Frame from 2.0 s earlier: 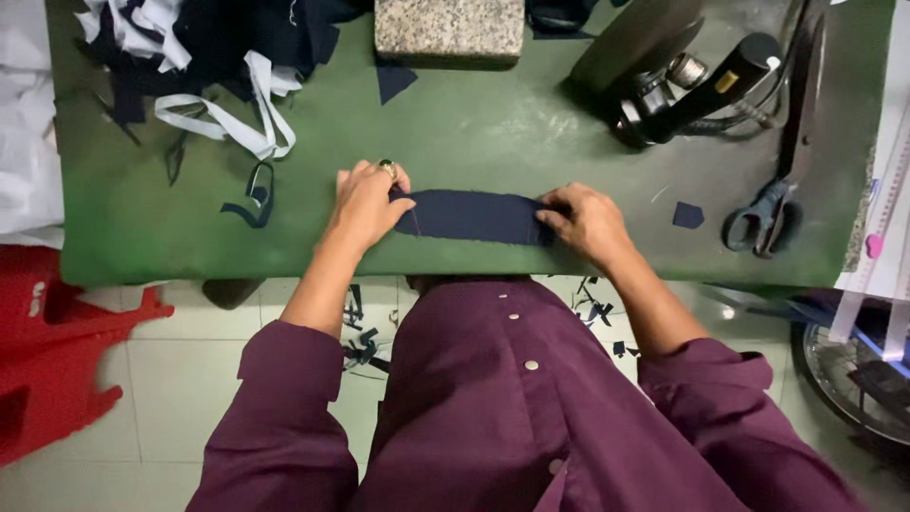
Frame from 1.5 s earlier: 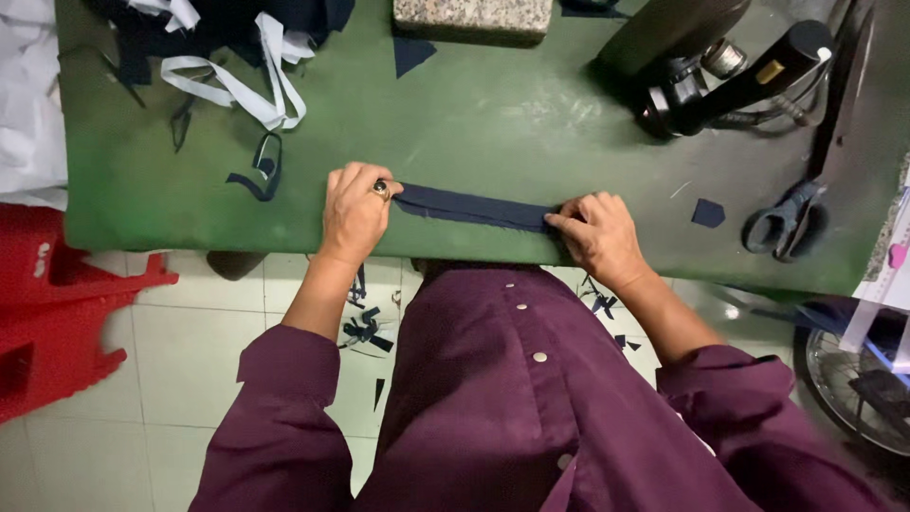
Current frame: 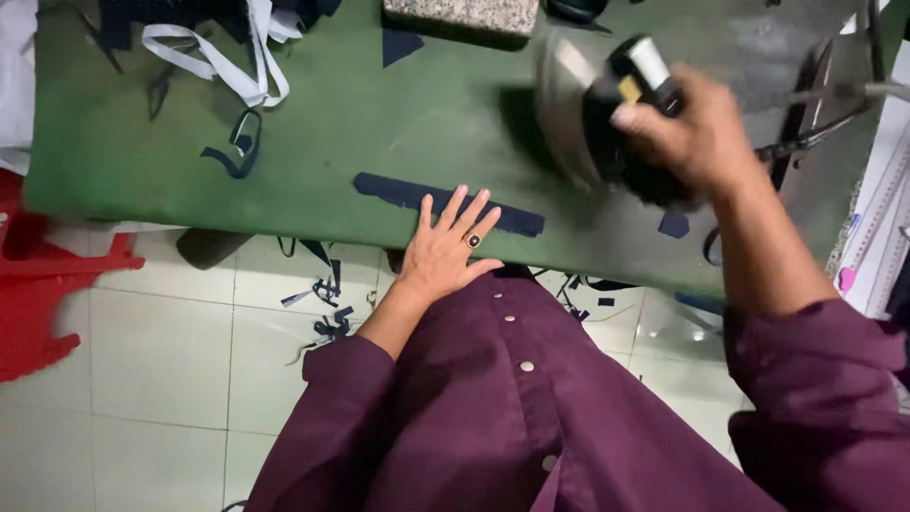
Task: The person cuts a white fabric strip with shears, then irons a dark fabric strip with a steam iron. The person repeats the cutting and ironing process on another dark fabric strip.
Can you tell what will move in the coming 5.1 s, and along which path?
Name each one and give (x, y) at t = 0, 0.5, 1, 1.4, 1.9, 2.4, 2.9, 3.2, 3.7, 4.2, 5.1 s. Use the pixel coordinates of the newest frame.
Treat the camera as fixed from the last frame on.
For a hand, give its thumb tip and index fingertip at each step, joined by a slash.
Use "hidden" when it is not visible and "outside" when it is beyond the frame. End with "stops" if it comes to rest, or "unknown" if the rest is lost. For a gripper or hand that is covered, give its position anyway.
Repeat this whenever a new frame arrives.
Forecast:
dark navy fabric strip: (448, 203) (419, 206) (337, 210) (272, 238) stops
steam iron with black handle: (619, 121) (576, 234) (507, 210) (451, 198) (400, 185) (372, 172) (411, 180) (471, 196) (547, 213) (563, 213) (567, 195)
speckled granite block: (461, 17) (461, 17) (461, 17) (461, 17) (461, 17) (461, 17) (461, 17) (461, 17) (470, 1) outside (408, 192)
left hand: (502, 265)/(501, 211) (500, 267)/(494, 208) (415, 234)/(384, 175) (342, 213)/(288, 176) (329, 276)/(314, 263) (305, 286)/(301, 278) (315, 280)/(312, 273) (320, 161)/(315, 149) (484, 28)/outside (483, 35)/outside (433, 228)/(457, 178)
right hand: (613, 121)/(637, 105) (551, 240)/(588, 229) (467, 227)/(508, 205) (404, 217)/(448, 189) (340, 194)/(383, 173) (305, 185)/(350, 157) (349, 199)/(399, 168) (414, 205)/(461, 184) (514, 242)/(568, 225) (530, 220)/(585, 211) (542, 178)/(576, 172)

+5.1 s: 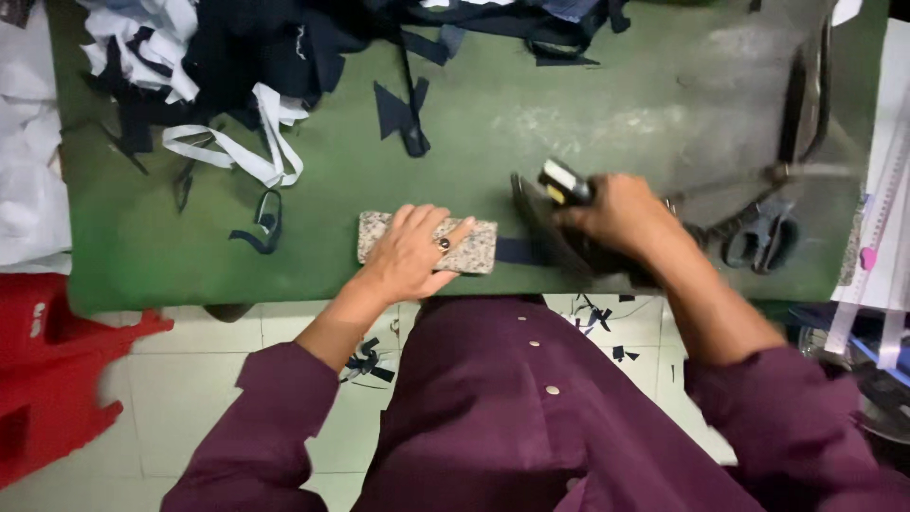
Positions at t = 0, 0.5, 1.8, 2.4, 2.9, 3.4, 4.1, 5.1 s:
dark navy fabric strip: (515, 252) (515, 252) (486, 227) (487, 225) (481, 228) (471, 231) (527, 195) (282, 112)
steam iron with black handle: (580, 225) (637, 90) (625, 95) stops
speckled granite block: (427, 243) (514, 236) (410, 108) stops
large blue-handled shears: (782, 192) (782, 192) (733, 256) (557, 309) (562, 318) (642, 318) (640, 313) (581, 311)
left hand: (456, 274)/(472, 224) (540, 266)/(559, 213) (556, 284)/(551, 224) (502, 277)/(482, 216) (501, 277)/(481, 216) (502, 238)/(504, 220) (500, 211)/(509, 204) (259, 124)/(239, 95)
right hand: (554, 216)/(586, 202) (631, 111)/(651, 99) (721, 286)/(705, 313) (546, 378)/(551, 384) (563, 385)/(556, 377) (627, 393)/(621, 391) (642, 384)/(628, 373) (617, 378)/(602, 366)

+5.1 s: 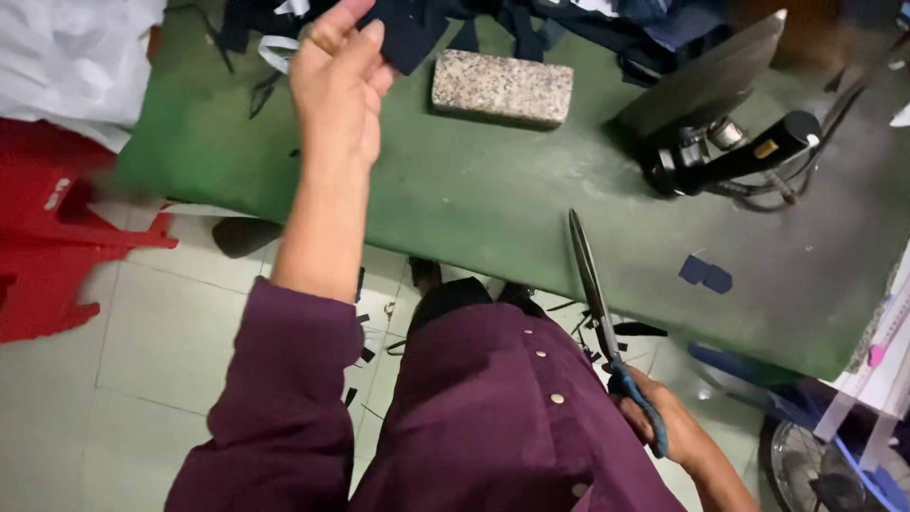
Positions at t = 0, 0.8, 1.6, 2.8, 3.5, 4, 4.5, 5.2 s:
dark navy fabric strip: (407, 40) (446, 195) (449, 198) (453, 201) (452, 205) (453, 215) (438, 218) (440, 208)
large blue-handled shears: (603, 324) (609, 335) (570, 300) (530, 264) (499, 244) (498, 249) (501, 266) (478, 248)
left hand: (385, 42)/(374, 13) (490, 240)/(493, 250) (496, 250)/(500, 254) (500, 256)/(499, 259) (501, 264)/(500, 264) (491, 276)/(488, 274) (447, 236)/(446, 244) (440, 200)/(442, 208)
right hand: (622, 396)/(608, 383) (665, 403)/(654, 403) (614, 361)/(601, 319) (566, 319)/(563, 300) (530, 308)/(530, 290) (534, 313)/(538, 309) (534, 324)/(549, 337) (498, 312)/(500, 302)

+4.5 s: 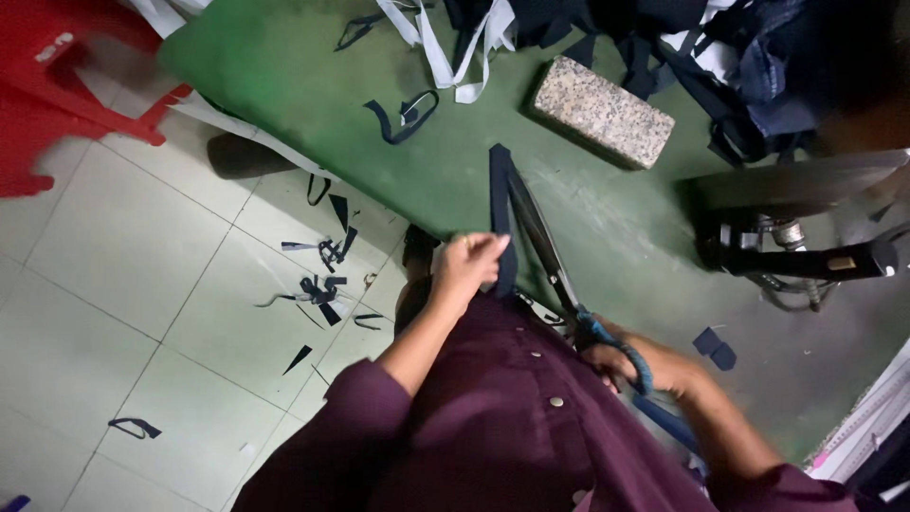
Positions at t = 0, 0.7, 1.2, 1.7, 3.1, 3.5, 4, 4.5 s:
dark navy fabric strip: (500, 216) (504, 207) (476, 201) (461, 201) (368, 42) (332, 137) (488, 245) (815, 473)
large blue-handled shears: (563, 287) (532, 259) (548, 277) (551, 248) (831, 351) stops
left hand: (508, 238)/(497, 244) (509, 199)/(503, 206) (480, 204)/(469, 204) (462, 194)/(458, 196) (363, 21)/(357, 30) (327, 134)/(333, 123) (503, 244)/(505, 252) (576, 323)/(573, 328)
right hand: (580, 355)/(590, 371) (534, 328)/(533, 317) (564, 353)/(568, 375) (582, 314)/(572, 303) (758, 380)/(808, 376) (650, 281)/(702, 295) (535, 252)/(526, 239) (850, 502)/(835, 503)

